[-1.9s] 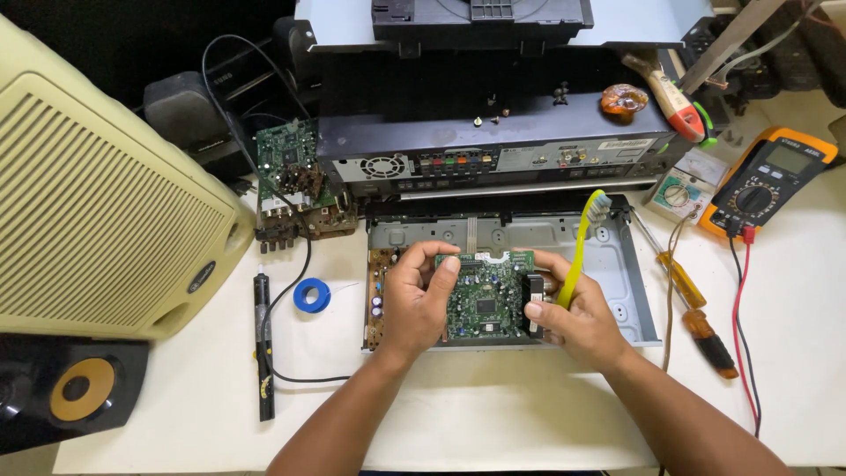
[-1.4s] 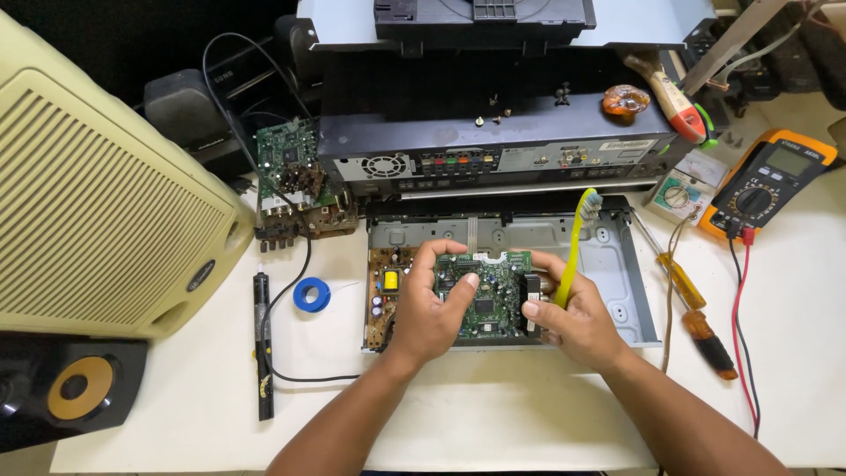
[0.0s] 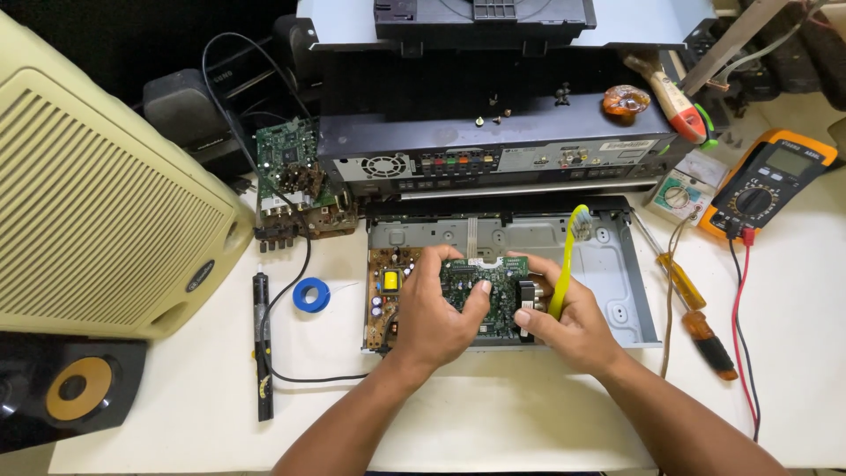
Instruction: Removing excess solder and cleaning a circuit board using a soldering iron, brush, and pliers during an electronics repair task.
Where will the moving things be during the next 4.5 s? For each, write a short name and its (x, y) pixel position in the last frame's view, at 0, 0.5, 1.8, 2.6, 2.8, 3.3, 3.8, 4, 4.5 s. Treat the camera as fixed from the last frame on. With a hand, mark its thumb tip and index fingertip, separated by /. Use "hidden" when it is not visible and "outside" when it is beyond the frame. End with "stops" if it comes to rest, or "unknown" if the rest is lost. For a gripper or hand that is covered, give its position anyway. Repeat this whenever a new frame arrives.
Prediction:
green circuit board with black connector block: (490, 301) (488, 293) (503, 268) (490, 285) (490, 289) (490, 291) (493, 288) stops
yellow-green toothbrush: (566, 268) (570, 251) (602, 242) (581, 250) (579, 254) (577, 259) (582, 251) (580, 244) (579, 243)
left hand: (481, 287)/(460, 259) (471, 279)/(455, 238) (484, 298)/(458, 209) (468, 285)/(455, 220) (454, 278)/(459, 234) (453, 274)/(458, 243) (459, 280)/(461, 242) (460, 288)/(466, 232) (459, 288)/(465, 232)
right hand: (515, 312)/(507, 257) (524, 300)/(514, 256) (546, 288)/(542, 244) (531, 301)/(524, 249) (526, 303)/(518, 248) (525, 308)/(517, 252) (532, 303)/(519, 251) (531, 299)/(513, 244) (533, 293)/(518, 242)

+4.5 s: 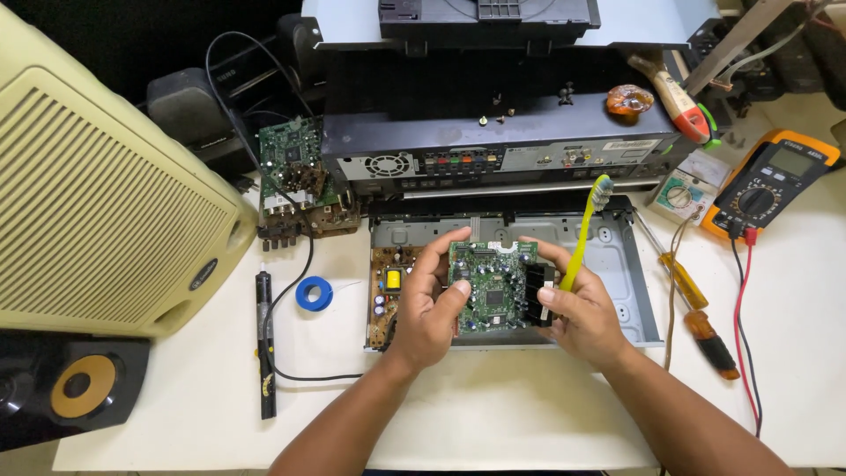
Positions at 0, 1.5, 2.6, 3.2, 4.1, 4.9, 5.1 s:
green circuit board with black connector block: (500, 286) (482, 270) (491, 263) stops
yellow-green toothbrush: (582, 243) (565, 304) stops
black-handled screwdriver: hidden hidden hidden (715, 123) (696, 110) (685, 113) (713, 89)
left hand: (462, 288)/(468, 231) (446, 265)/(437, 220) (461, 268)/(447, 228) stops
right hand: (536, 293)/(520, 242) (594, 268)/(594, 257) (677, 129)/(692, 111) (725, 118)/(724, 125) (706, 133)/(723, 112) (691, 132)/(704, 114) (714, 110)/(742, 90)

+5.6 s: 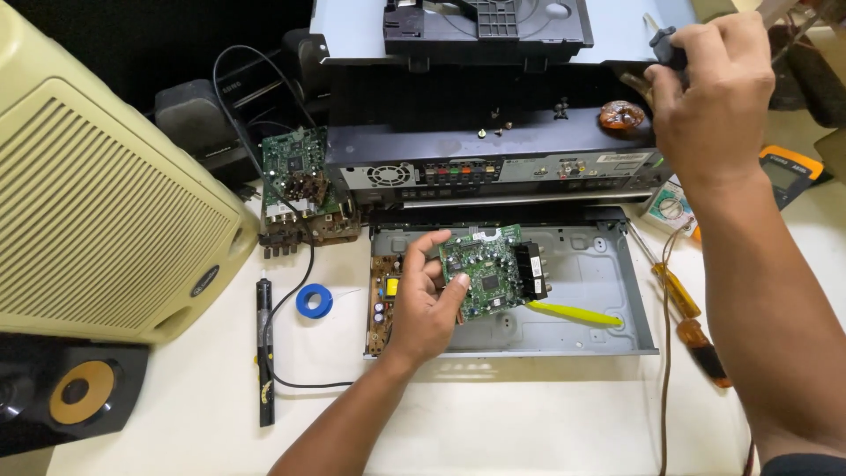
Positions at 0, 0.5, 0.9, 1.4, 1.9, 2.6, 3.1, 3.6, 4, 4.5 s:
green and black needle-nose pliers: hidden hidden hidden (701, 163) (712, 247) (705, 356) outside (561, 457) (506, 360) (492, 341)
left hand: (463, 276)/(449, 238) (463, 274)/(449, 236) (460, 273)/(448, 233) (455, 270)/(442, 226) (455, 271)/(444, 226) (451, 269)/(438, 223) (456, 274)/(444, 227) (460, 275)/(448, 231) (461, 278)/(450, 238) (461, 280)/(454, 238)
right hand: (661, 65)/(679, 46) (736, 73)/(741, 55) (683, 147)/(690, 114) (740, 184)/(725, 165) (793, 247)/(760, 257) unknown

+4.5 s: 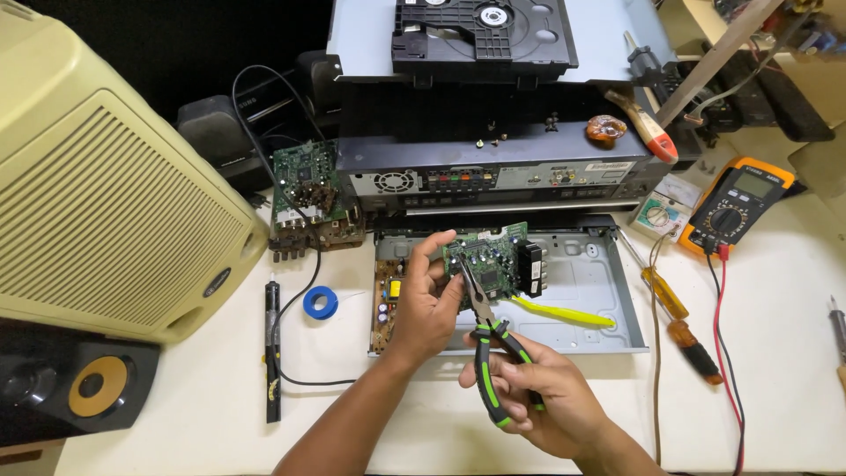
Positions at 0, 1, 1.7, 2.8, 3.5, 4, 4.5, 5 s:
green and black needle-nose pliers: (490, 333) (498, 340) (414, 296) (439, 336) (573, 453) (523, 354) (496, 328) (494, 329)
right hand: (501, 366)/(470, 342) (507, 367)/(474, 350) (422, 333)/(399, 310) (462, 392)/(427, 332) (569, 474)/outside (519, 380)/(495, 352) (496, 347)/(480, 328) (493, 347)/(482, 331)

